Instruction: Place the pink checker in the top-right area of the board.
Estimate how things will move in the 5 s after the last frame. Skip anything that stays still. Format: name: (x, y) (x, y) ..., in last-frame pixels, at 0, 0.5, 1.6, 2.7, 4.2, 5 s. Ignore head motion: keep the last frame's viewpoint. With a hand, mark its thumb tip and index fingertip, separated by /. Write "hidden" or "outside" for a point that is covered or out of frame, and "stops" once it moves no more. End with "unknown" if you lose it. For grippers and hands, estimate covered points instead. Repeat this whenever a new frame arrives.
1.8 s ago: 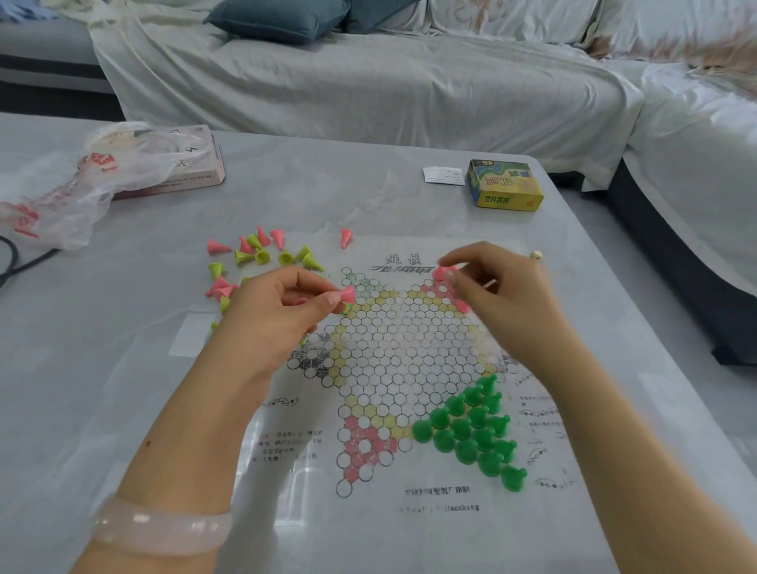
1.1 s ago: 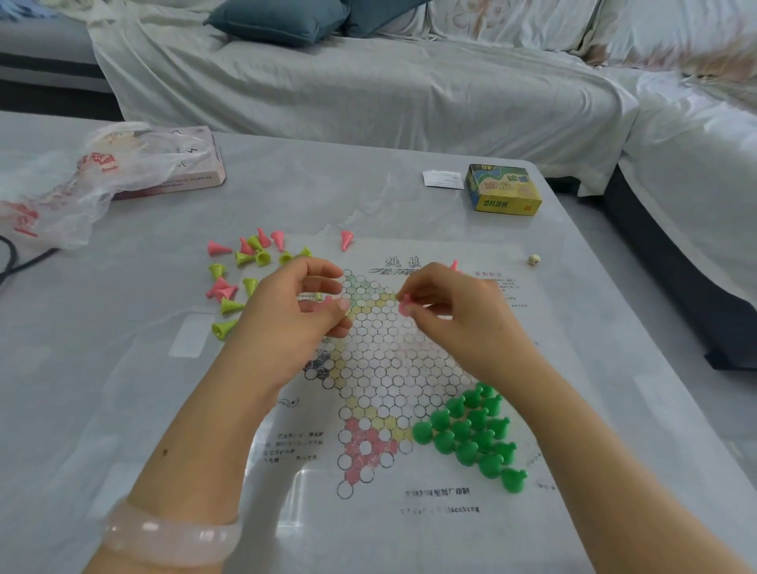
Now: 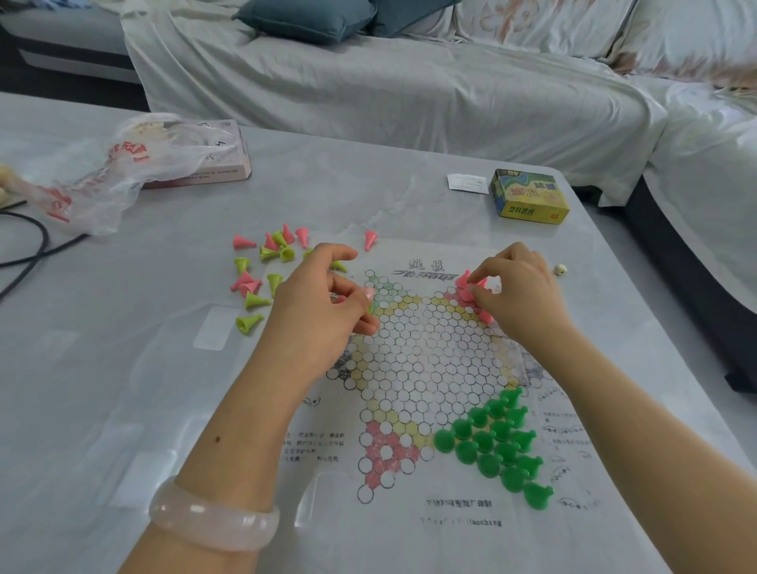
pink cone checker: hidden hidden (501, 266) (484, 294) (486, 300) hidden
left hand: (372, 284)/(366, 248) (369, 278)/(372, 249) (261, 288)/(269, 288) (241, 281)/(247, 286) (252, 259)/(249, 261) (326, 253)/(325, 264)
right hand: (472, 280)/(469, 277) (476, 269)/(478, 255) (515, 259)/(503, 258) (486, 295)/(483, 287) (516, 267)/(503, 266) (422, 276)/(419, 274)

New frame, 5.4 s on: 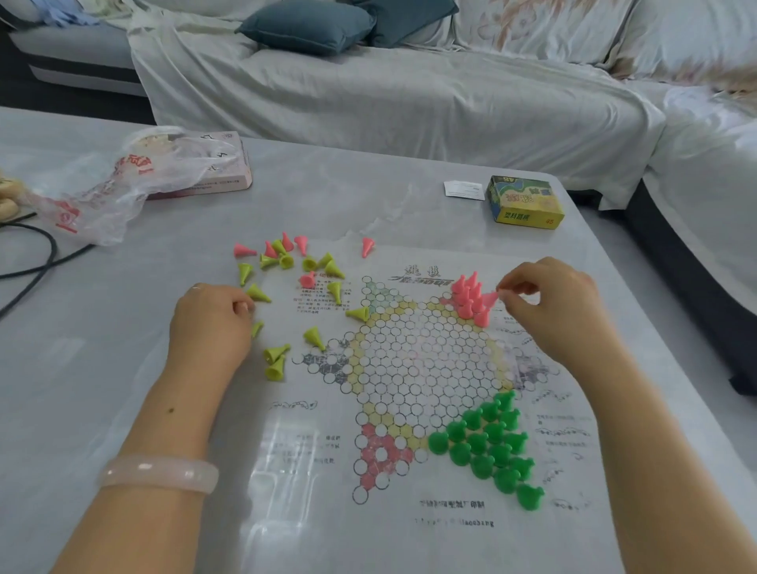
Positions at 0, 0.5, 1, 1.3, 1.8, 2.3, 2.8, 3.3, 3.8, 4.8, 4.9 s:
pink cone checker: hidden hidden (249, 279) (360, 303) (390, 314) (476, 264) (509, 247) (515, 327) (494, 332) hidden hidden
pink cone checker: (244, 251) (244, 251) (244, 251) (244, 251) (244, 251) (252, 249) (257, 253) (264, 257) (274, 264) (414, 338) (427, 349)
pink cone checker: (270, 250) (270, 250) (270, 250) (270, 250) (270, 250) (270, 250) (269, 246) (248, 239) (268, 247) (403, 324) (419, 336)
left hand: (233, 300)/(247, 304) (238, 290)/(236, 284) (265, 271)/(257, 262) (357, 281)/(341, 288) (394, 302)/(368, 302) (261, 240)/(264, 233) (281, 245)/(260, 245) (252, 239)/(247, 238) (273, 250)/(264, 236) (412, 327)/(419, 317) (424, 333)/(436, 326)
right hand: (502, 289)/(496, 289) (481, 313)/(473, 313) (476, 311)/(470, 309) (426, 300)/(412, 279) (393, 314)/(378, 303) (475, 260)/(470, 258) (513, 245)/(499, 242) (511, 319)/(513, 321) (500, 321)/(493, 319) (462, 314)/(446, 296) (433, 328)/(414, 303)

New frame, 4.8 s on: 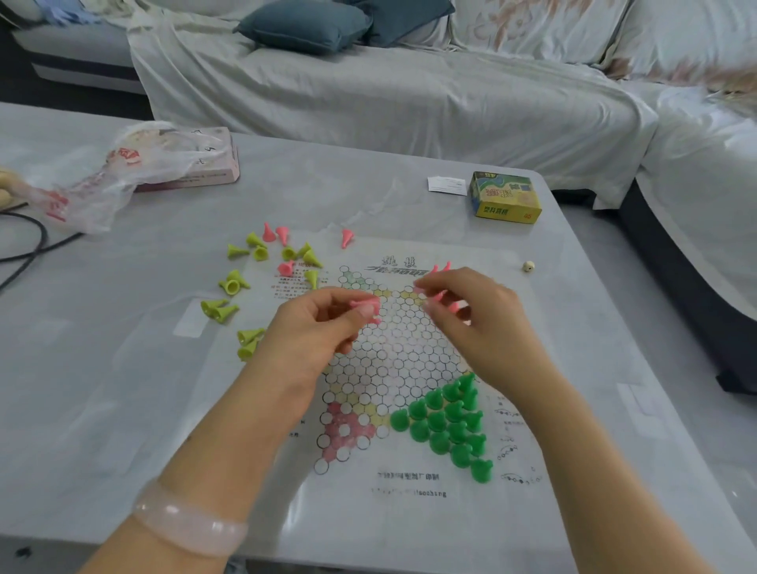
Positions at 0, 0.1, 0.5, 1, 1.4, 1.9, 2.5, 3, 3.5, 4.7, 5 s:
pink cone checker: (373, 317) (383, 327) (366, 317) (338, 294) (334, 285) (334, 280) (365, 294) (400, 276) (410, 269) (436, 255) (429, 276)
pink cone checker: (365, 305) (380, 317) (401, 303) (415, 267) (415, 282) stops
pink cone checker: (285, 269) (285, 269) (285, 269) (285, 269) (285, 269) (285, 269) (285, 269) (287, 266) hidden hidden (284, 297)
pink cone checker: (283, 234) (283, 234) (283, 234) (283, 234) (283, 234) (283, 234) (283, 234) (283, 234) (278, 227) (272, 194) (293, 286)
left hand: (374, 309)/(380, 299) (385, 315)/(395, 307) (373, 304)/(361, 292) (344, 285)/(347, 281) (341, 284)/(347, 265) (338, 288)/(346, 268) (364, 302)/(367, 294) (283, 256)/(276, 253) (274, 219)/(285, 223) (287, 201)/(272, 197) (300, 273)/(303, 272)
right hand: (423, 297)/(409, 281) (391, 309)/(376, 286) (404, 305)/(392, 297) (419, 257)/(416, 255) (419, 270)/(421, 267) (417, 265)/(415, 254) (366, 288)/(360, 281) (402, 272)/(398, 269) (412, 265)/(408, 262) (437, 248)/(433, 246) (435, 261)/(432, 261)

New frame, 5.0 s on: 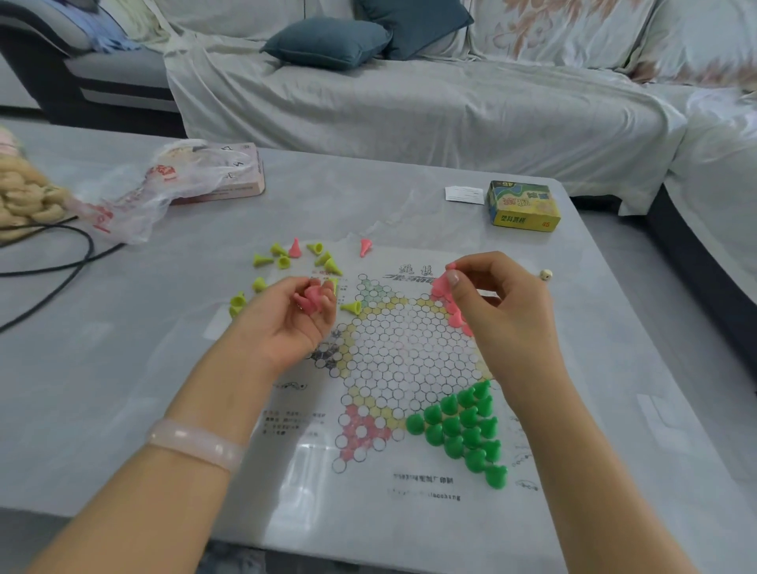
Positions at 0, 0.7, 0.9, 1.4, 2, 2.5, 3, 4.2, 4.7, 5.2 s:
pink cone checker: (442, 285) (446, 288) (428, 289) stops
pink cone checker: (305, 304) (315, 302) (306, 303) (303, 304) (308, 303) (343, 295) (448, 269) (438, 300) (436, 300) hidden
pink cone checker: (313, 293) hidden hidden hidden (302, 282) hidden hidden (320, 289) (321, 290) (374, 316)
left hand: (320, 282)/(324, 281) (318, 270)/(337, 279) (310, 267)/(328, 275) (310, 270)/(326, 277) (313, 274)/(327, 275) (349, 290)/(370, 284) (342, 283)/(360, 276) (334, 272)/(335, 277) (333, 273)/(338, 272) (395, 315)/(388, 278)
right hand: (448, 271)/(445, 271) (452, 276)/(449, 273) (428, 277)/(425, 273) (422, 285)/(425, 281) (426, 285)/(427, 279) (347, 302)/(335, 288) (463, 262)/(444, 255) (438, 282)/(435, 278) (439, 281)/(435, 273) (388, 303)/(374, 306)

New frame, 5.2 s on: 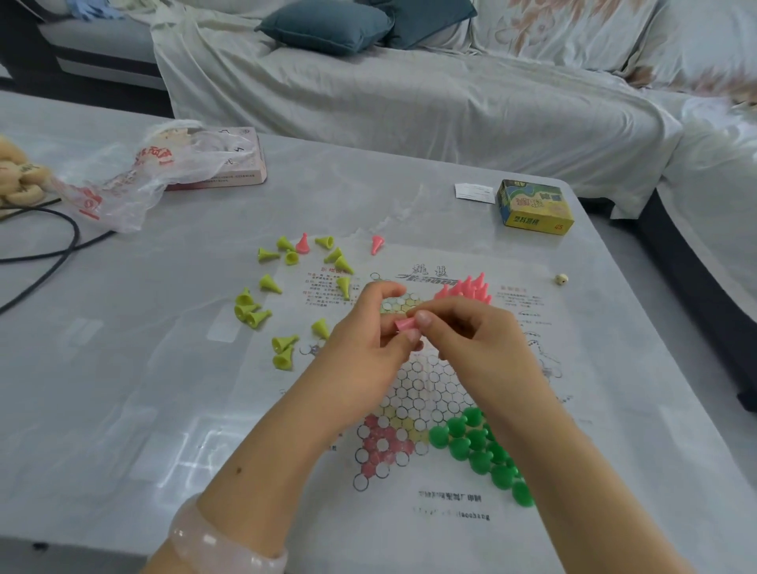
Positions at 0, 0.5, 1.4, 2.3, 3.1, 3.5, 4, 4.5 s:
pink cone checker: (406, 324) (476, 291) (512, 285) (466, 306) (456, 317) stops
pink cone checker: (303, 245) (304, 242) hidden hidden hidden hidden hidden (373, 305)
pink cone checker: (377, 244) (377, 244) (395, 243) (377, 289) (380, 292) (379, 295) (389, 312) (462, 279)
left hand: (425, 322)/(417, 282) (304, 238)/(298, 224) (395, 244)/(393, 247) (387, 285)/(389, 290) (390, 288)/(390, 293) (388, 294)/(389, 296) (403, 309)/(399, 311) (400, 302)/(401, 291)
right hand: (419, 310)/(404, 312) (476, 280)/(462, 286) (506, 276)/(497, 278) (469, 296)/(467, 297) (455, 306)/(456, 306) (466, 297)/(466, 289) (392, 313)/(389, 308) (473, 264)/(467, 269)

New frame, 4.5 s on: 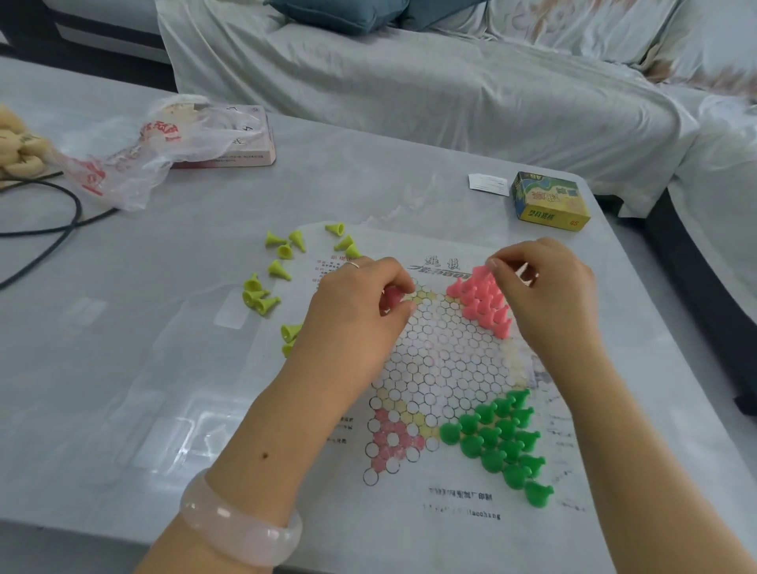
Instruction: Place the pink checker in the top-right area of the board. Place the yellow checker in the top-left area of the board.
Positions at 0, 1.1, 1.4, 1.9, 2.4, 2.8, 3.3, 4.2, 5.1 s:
pink cone checker: (390, 297) (377, 284) (393, 268) (401, 273) (440, 291) (441, 294) (441, 295) hidden hidden
pink cone checker: (480, 273) (456, 302) hidden hidden hidden hidden hidden (498, 322) hidden
left hand: (417, 295)/(418, 283) (371, 266)/(396, 256) (389, 269)/(399, 254) (384, 280)/(388, 262) (340, 324)/(342, 303) (338, 318)/(342, 300) (337, 314)/(345, 288) (352, 316)/(354, 323) (340, 318)/(328, 290)
right hand: (492, 258)/(485, 263) (452, 291)/(458, 290) (418, 278)/(409, 256) (410, 263)/(408, 261) (440, 280)/(444, 277) (441, 283)/(444, 279) (449, 274)/(450, 266) (575, 310)/(555, 307) (485, 326)/(468, 320)

